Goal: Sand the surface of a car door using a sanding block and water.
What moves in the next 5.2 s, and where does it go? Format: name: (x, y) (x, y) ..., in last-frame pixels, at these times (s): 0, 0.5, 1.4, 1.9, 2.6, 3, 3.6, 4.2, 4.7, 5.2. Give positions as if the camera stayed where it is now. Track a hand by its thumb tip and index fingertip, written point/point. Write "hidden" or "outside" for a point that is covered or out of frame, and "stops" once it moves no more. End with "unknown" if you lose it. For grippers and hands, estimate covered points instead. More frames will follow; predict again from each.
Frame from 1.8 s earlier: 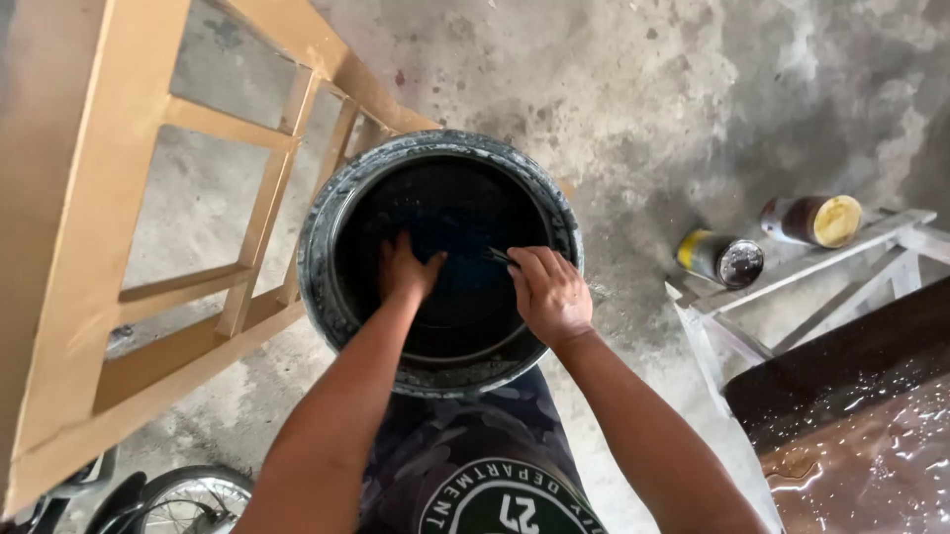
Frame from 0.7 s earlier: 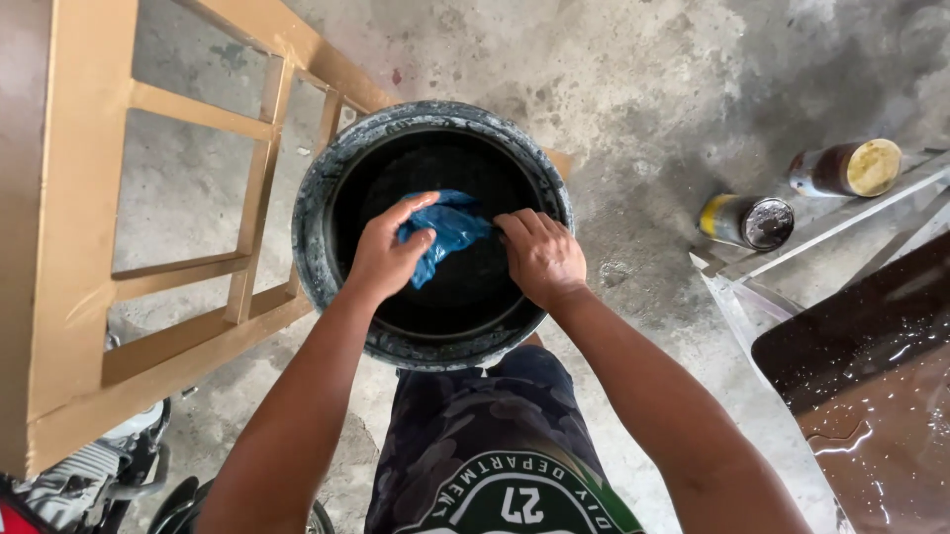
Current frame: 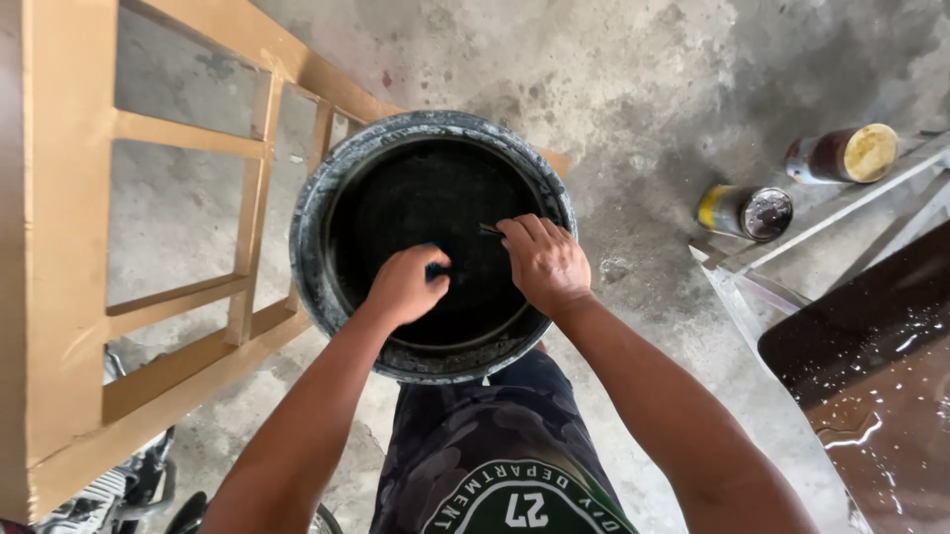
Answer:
blue cloth rag: (435, 267) (427, 229) (430, 260) (383, 241) (399, 238) (420, 249) (457, 270) (708, 413) outside outside
dark sanding block: (491, 230) (492, 227) (469, 241) (432, 277) (452, 281) (480, 269) (495, 279) (713, 477) outside outside
left hand: (446, 280)/(446, 262) (425, 245)/(404, 224) (423, 293)/(428, 271) (392, 240)/(389, 226) (433, 233)/(426, 219) (457, 246)/(444, 250) (471, 253)/(462, 257) (748, 399)/(741, 362) outside outside
right hand: (508, 242)/(502, 226) (510, 241)/(505, 223) (459, 262)/(450, 230) (431, 296)/(435, 257) (445, 300)/(463, 258) (476, 288)/(486, 263) (485, 298)/(504, 275) (733, 484)/(750, 424) outside outside

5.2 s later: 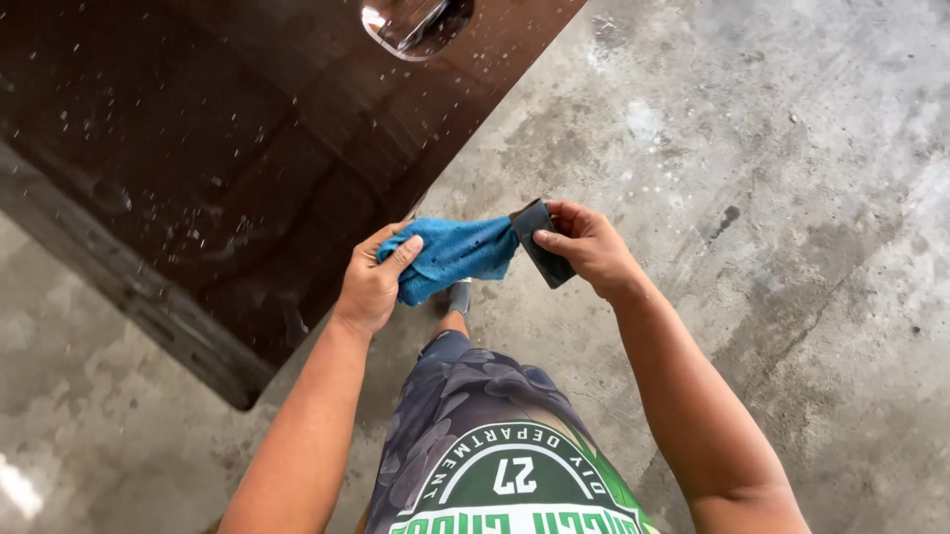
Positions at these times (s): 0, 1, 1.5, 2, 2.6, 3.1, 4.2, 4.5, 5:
blue cloth rag: (453, 252) outside outside outside outside outside outside outside outside
dark sanding block: (543, 243) outside outside outside outside outside outside outside outside
left hand: (415, 235)/(424, 235) outside outside outside outside outside outside outside outside
right hand: (538, 233)/(531, 211) outside outside outside outside outside outside outside outside

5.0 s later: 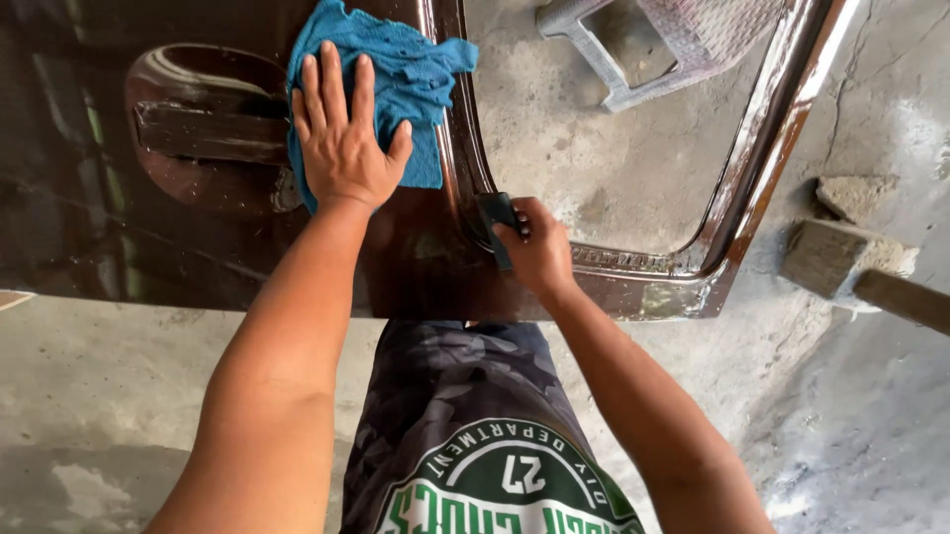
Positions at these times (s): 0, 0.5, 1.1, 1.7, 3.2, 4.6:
blue cloth rag: (380, 89) (369, 66) (357, 20) outside outside outside
dark sanding block: (500, 227) (465, 164) (462, 116) (461, 110) (447, 1) (452, 61)
left hand: (405, 120)/(361, 55) (398, 94)/(360, 26) (387, 43)/outside (354, 22)/outside (382, 27)/outside (416, 78)/outside
right hand: (499, 228)/(511, 207) (466, 162)/(480, 148) (459, 115)/(477, 101) (460, 110)/(475, 94) (444, 6)/outside (451, 62)/(470, 42)

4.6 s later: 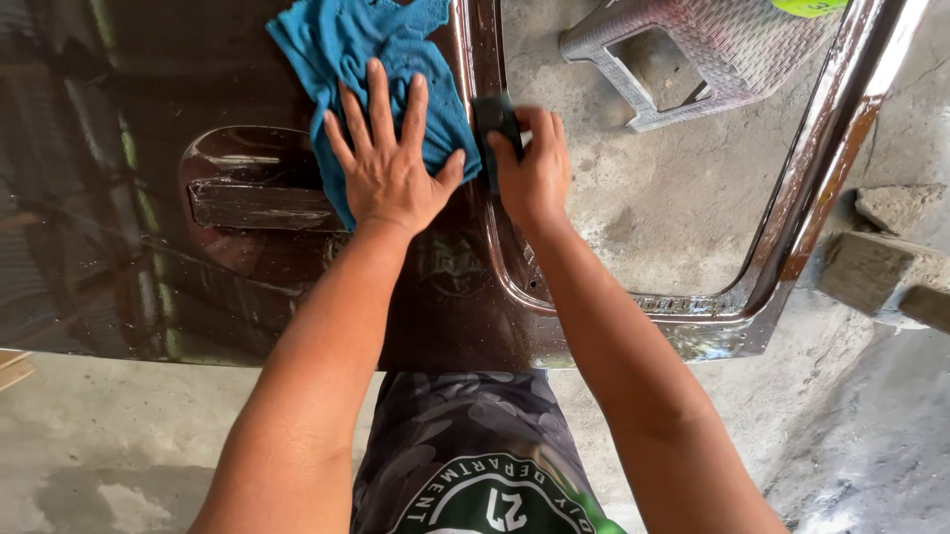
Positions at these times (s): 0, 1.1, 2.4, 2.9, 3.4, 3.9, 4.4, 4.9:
blue cloth rag: (374, 83) (385, 120) (389, 123) (389, 124) (387, 126) (385, 123) (391, 121) (392, 138)
dark sanding block: (496, 136) (536, 240) (543, 247) (527, 186) (508, 107) (516, 241) (511, 238) (503, 198)
left hand: (461, 154)/(417, 74) (464, 189)/(423, 117) (463, 190)/(422, 119) (464, 191)/(424, 121) (462, 194)/(424, 124) (459, 190)/(422, 119) (464, 192)/(424, 119) (464, 201)/(427, 132)
right hand: (495, 137)/(515, 118) (535, 243)/(552, 223) (541, 247)/(560, 228) (524, 189)/(542, 170) (507, 114)/(527, 91) (516, 240)/(532, 222) (510, 232)/(527, 214) (504, 208)/(521, 189)

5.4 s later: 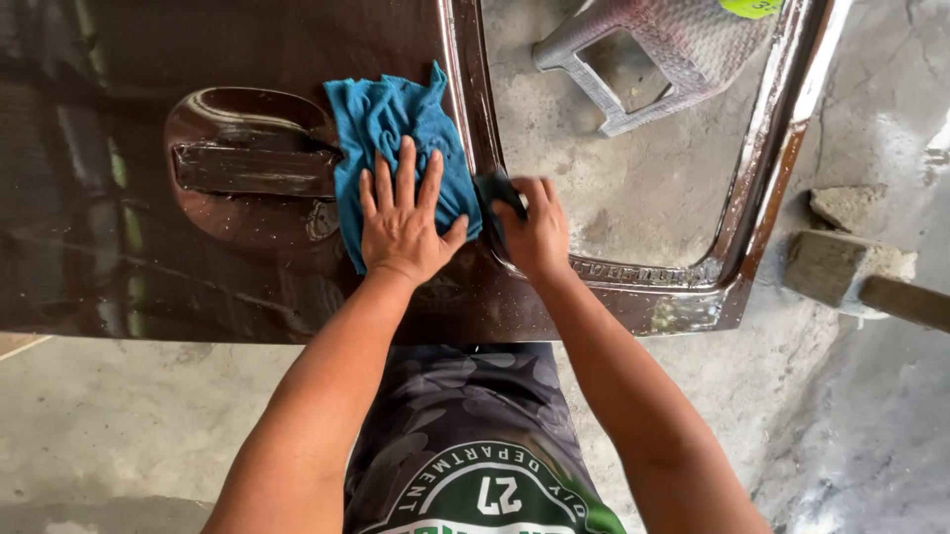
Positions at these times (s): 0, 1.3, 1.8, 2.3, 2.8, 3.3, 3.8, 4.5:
blue cloth rag: (398, 153) (495, 259) (447, 125) outside outside outside outside outside
dark sanding block: (499, 200) (583, 260) (570, 255) (495, 170) outside outside outside outside
left hand: (463, 219)/(436, 149) (548, 298)/(524, 254) (498, 177)/(481, 115) outside outside outside stops
right hand: (498, 204)/(512, 185) (584, 264)/(593, 241) (572, 257)/(580, 235) (494, 170)/(513, 151) outside outside outside outside

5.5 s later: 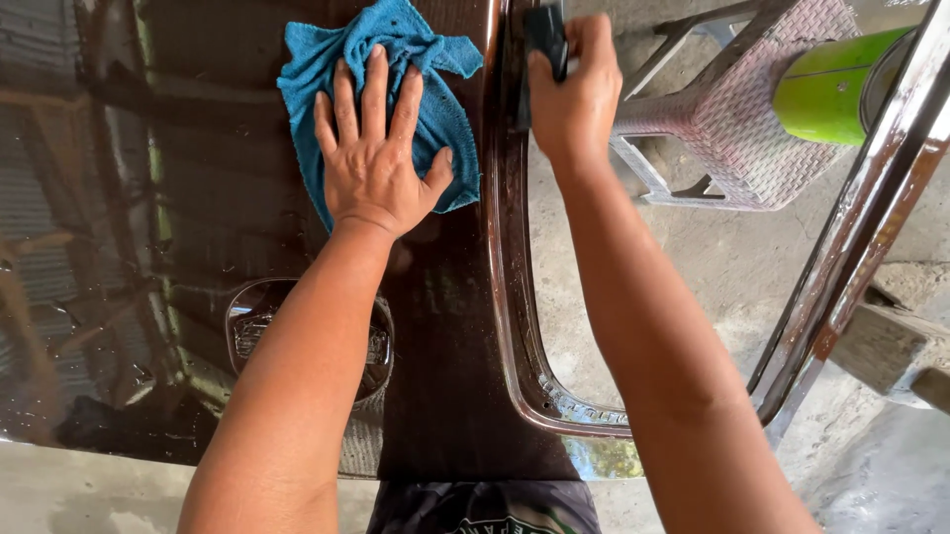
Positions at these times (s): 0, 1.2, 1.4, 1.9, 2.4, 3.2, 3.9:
blue cloth rag: (380, 101) (437, 64) (477, 102) (481, 169) (481, 213) (351, 126) (351, 116)
dark sanding block: (540, 56) (532, 291) (540, 295) (568, 337) (577, 333) (514, 151) (516, 82)
left hand: (445, 151)/(416, 68) (535, 73)/(508, 29) (563, 162)/(531, 73) (549, 212)/(520, 141) (544, 286)/(520, 225) (417, 154)/(374, 80) (418, 153)/(376, 73)
right hand: (539, 61)/(569, 43) (529, 290)/(549, 275) (539, 295)/(555, 281) (567, 334)/(579, 321) (575, 328)/(586, 314) (508, 153)/(536, 138) (512, 84)/(544, 70)

